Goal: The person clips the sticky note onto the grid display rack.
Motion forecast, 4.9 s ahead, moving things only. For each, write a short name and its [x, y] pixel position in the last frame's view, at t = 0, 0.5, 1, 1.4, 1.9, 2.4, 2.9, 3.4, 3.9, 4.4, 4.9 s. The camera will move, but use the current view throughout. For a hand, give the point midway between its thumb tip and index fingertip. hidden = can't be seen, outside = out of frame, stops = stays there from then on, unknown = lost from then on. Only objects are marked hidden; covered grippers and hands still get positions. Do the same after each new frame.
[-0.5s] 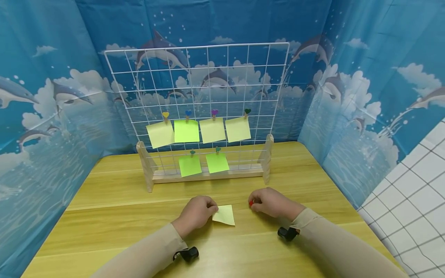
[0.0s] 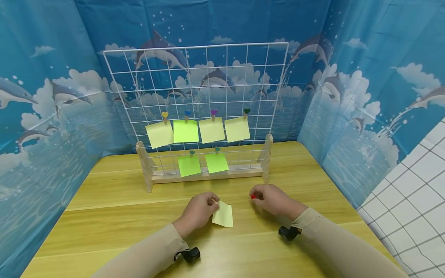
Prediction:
pale yellow sticky note: [223, 215] [228, 210] [232, 200] [237, 189] [240, 182] [242, 174] [241, 168] [240, 164] stops
wooden clip with red heart: [254, 198] [257, 192] [259, 186] [261, 180] [262, 174] [262, 167] [261, 161] [261, 160] [261, 160] [260, 160] [257, 157]
left hand: [227, 205] [230, 197] [234, 187] [238, 179] [241, 172] [243, 164] [242, 158] [241, 154] stops
right hand: [259, 200] [262, 194] [265, 186] [269, 180] [271, 175] [272, 168] [270, 161] [270, 159] [270, 160] [269, 160] [264, 156]

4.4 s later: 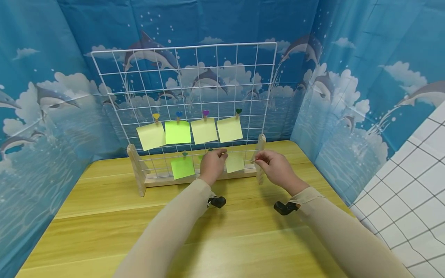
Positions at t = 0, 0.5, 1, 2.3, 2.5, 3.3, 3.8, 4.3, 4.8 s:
wooden clip with red heart: [253, 160] [250, 157] [245, 154] [239, 151] stops
right hand: [262, 160] [257, 156] [251, 152] [244, 150] stops

